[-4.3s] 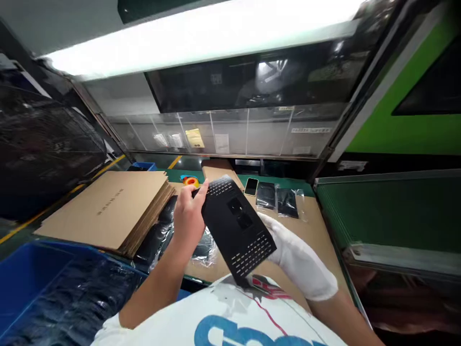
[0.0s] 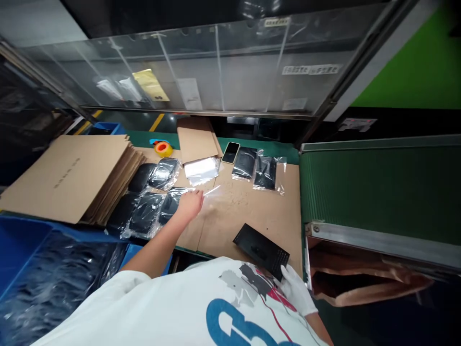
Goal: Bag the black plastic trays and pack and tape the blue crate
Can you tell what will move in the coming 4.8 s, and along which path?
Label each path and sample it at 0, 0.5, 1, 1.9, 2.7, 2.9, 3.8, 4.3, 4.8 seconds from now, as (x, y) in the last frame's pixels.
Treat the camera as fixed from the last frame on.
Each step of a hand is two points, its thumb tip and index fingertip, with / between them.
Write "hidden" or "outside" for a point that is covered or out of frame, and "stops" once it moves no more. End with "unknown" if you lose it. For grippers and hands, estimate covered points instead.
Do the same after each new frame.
black perforated plastic tray: hidden hidden (267, 247) hidden hidden (254, 240) (242, 233) (232, 221) (219, 221)
clear plastic bag: (210, 193) (219, 204) (218, 203) (219, 211) (219, 213) (216, 213) (231, 220) (228, 212) (219, 219)
left hand: (207, 199)/(208, 198) (223, 220)/(222, 207) (234, 222)/(232, 224) (223, 231)/(224, 227) (225, 240)/(228, 241) (225, 240)/(229, 241) (247, 219)/(247, 217) (226, 228)/(226, 236) (229, 247)/(228, 245)

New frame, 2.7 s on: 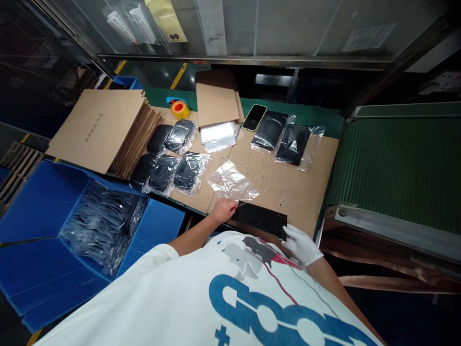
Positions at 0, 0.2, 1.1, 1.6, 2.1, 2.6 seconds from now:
black perforated plastic tray: hidden (264, 213) (253, 204) (244, 191) (231, 189) (224, 194)
clear plastic bag: (232, 182) (229, 182) (244, 190) (241, 182) (231, 187) (225, 191)
left hand: (234, 208)/(237, 210) (234, 208)/(238, 210) (261, 192)/(261, 190) (237, 198)/(236, 204) (238, 214)/(237, 213) (228, 177)/(230, 180)

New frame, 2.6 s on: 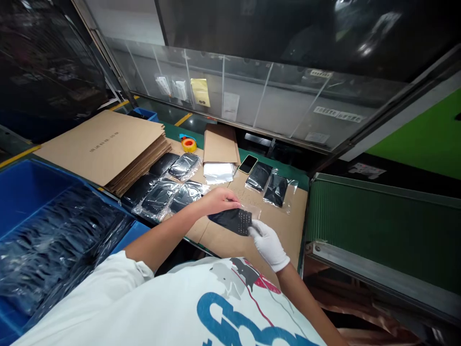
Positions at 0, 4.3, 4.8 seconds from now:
right hand: (249, 227)/(243, 221) (148, 137)/(149, 134) (177, 88)/(180, 90)

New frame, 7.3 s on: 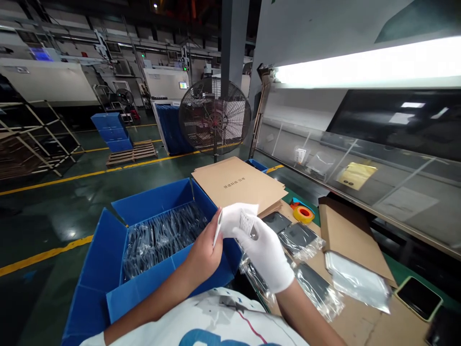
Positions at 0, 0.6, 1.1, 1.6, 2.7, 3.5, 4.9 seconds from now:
strip of white QR-code labels: (236, 220) (228, 225) (238, 215) (220, 234) (213, 258) (218, 263) (213, 253)
left hand: (225, 235)/(222, 211) (217, 232)/(205, 204) (194, 226)/(193, 213) (173, 238)/(164, 230) (241, 239)/(238, 245) (245, 243)/(243, 249) (240, 234)/(228, 242)
right hand: (237, 229)/(238, 221) (247, 226)/(242, 216) (274, 208)/(261, 202) (261, 223)/(257, 222) unknown

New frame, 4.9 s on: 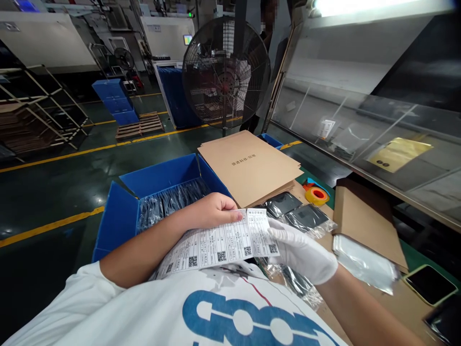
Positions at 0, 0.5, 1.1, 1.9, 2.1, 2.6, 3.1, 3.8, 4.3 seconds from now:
strip of white QR-code labels: (212, 245) (242, 221) (246, 203) (235, 234) (227, 234) (249, 233) (235, 223) (246, 228) (249, 205)
single white QR-code label: (262, 233) (291, 228) (324, 258) (324, 258) hidden hidden hidden hidden hidden
left hand: (247, 219)/(232, 225) (240, 204)/(228, 212) (235, 176)/(230, 185) (218, 164)/(235, 178) (242, 212)/(246, 207) (245, 188)/(247, 177) (241, 202)/(240, 190) (229, 189)/(246, 199) (240, 207)/(245, 181)
right hand: (265, 232)/(253, 220) (291, 232)/(293, 231) (277, 229)/(271, 219) (263, 197)/(266, 194) (269, 184)/(269, 178) (252, 202)/(250, 194) (264, 187)/(257, 180) (259, 200)/(257, 196) (260, 200)/(253, 195)

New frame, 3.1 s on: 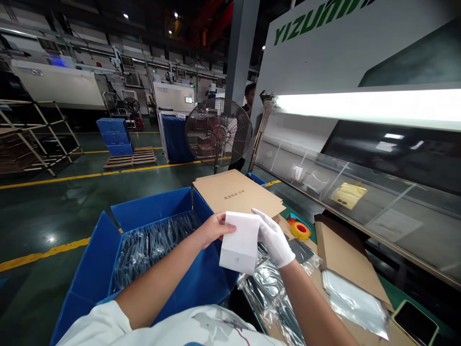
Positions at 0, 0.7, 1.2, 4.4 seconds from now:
strip of white QR-code labels: (240, 241) (248, 245) (246, 232) (321, 181)
sheet of 20111 stickers: (297, 174) (297, 174) (297, 174) (284, 178)
left hand: (240, 229)/(237, 220) (230, 217)/(242, 228) (237, 236)/(240, 212) (238, 204)/(234, 202)
right hand: (257, 216)/(251, 211) (254, 228)/(252, 225) (255, 227)/(248, 224) (299, 167)/(298, 171)

